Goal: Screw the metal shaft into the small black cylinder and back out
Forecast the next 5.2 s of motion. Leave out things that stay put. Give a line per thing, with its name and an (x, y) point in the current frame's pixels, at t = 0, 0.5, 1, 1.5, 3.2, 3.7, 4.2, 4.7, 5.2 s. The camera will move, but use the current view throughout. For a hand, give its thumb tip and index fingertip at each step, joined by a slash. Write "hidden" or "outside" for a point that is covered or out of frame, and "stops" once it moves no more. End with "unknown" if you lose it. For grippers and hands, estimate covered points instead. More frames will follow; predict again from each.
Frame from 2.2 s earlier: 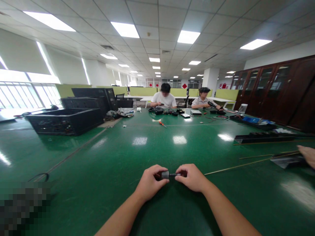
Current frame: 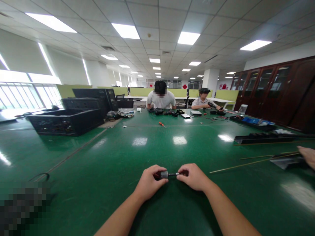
metal shaft with grey cylindrical head: (166, 175) (166, 174) (158, 165) (148, 166) (109, 198) (109, 198) (109, 198) (164, 168) (169, 174)
small black cylinder nut: (179, 174) (179, 172) (180, 172) (181, 169) (116, 169) (100, 184) (130, 180) (155, 177) (175, 175)
left hand: (167, 181)/(168, 172) (167, 179)/(167, 171) (161, 168)/(159, 162) (157, 168)/(154, 162) (125, 172)/(122, 167) (102, 188)/(102, 184) (112, 202)/(112, 186) (164, 174)/(165, 168) (170, 179)/(172, 170)
right hand: (178, 177)/(177, 176) (179, 176)/(178, 176) (179, 175)/(179, 175) (180, 172)/(180, 172) (176, 183)/(172, 180) (175, 184)/(171, 181) (176, 185)/(171, 181) (181, 178)/(174, 165) (179, 182)/(174, 168)

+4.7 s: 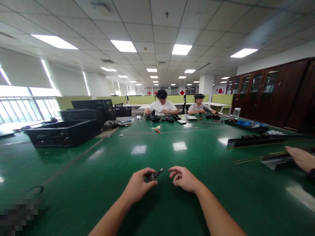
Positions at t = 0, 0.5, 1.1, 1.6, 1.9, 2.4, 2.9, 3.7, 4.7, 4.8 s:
metal shaft with grey cylindrical head: (155, 176) (160, 181) stops
small black cylinder nut: (148, 186) (169, 182) stops
left hand: (156, 182)/(157, 176) (163, 187)/(164, 178) (163, 187)/(165, 180) stops
right hand: (174, 185)/(168, 172) (172, 190)/(167, 176) (170, 187)/(166, 181) (169, 185)/(166, 183) stops

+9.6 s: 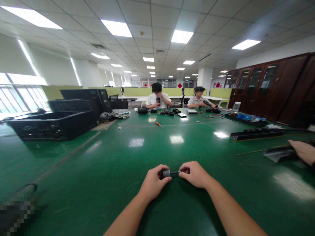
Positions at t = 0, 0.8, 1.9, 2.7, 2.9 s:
metal shaft with grey cylindrical head: (168, 173) (169, 173) (169, 173) (157, 163) (147, 167)
left hand: (170, 178)/(170, 171) (170, 178)/(170, 171) (170, 178)/(170, 171) (162, 167)/(160, 159) (154, 169)/(152, 163)

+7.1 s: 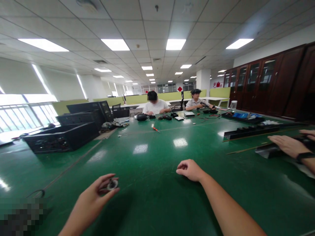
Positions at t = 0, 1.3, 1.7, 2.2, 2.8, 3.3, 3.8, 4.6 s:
metal shaft with grey cylindrical head: (111, 186) (167, 172) stops
left hand: (119, 188)/(115, 177) (168, 176)/(169, 170) (169, 176)/(169, 170) (168, 175)/(168, 169) stops
right hand: (177, 172)/(177, 171) (173, 176)/(170, 172) (171, 174)/(170, 173) (172, 173)/(170, 172) (172, 172)/(170, 171) (172, 171)/(171, 171) stops

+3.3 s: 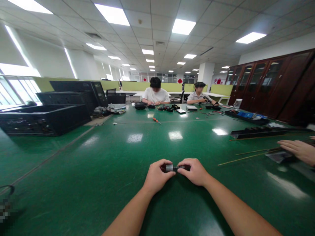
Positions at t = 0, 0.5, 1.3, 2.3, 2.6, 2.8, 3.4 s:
metal shaft with grey cylindrical head: (171, 168) (171, 168) (170, 168) (170, 166) (169, 166) (167, 164) (163, 162)
small black cylinder nut: (178, 168) (179, 167) (179, 167) (180, 166) (181, 165) stops
left hand: (174, 173)/(173, 165) (174, 172)/(173, 165) (174, 172)/(172, 164) (173, 171)/(171, 164) (172, 170)/(170, 162) (170, 168)/(168, 161) (166, 166)/(163, 158)

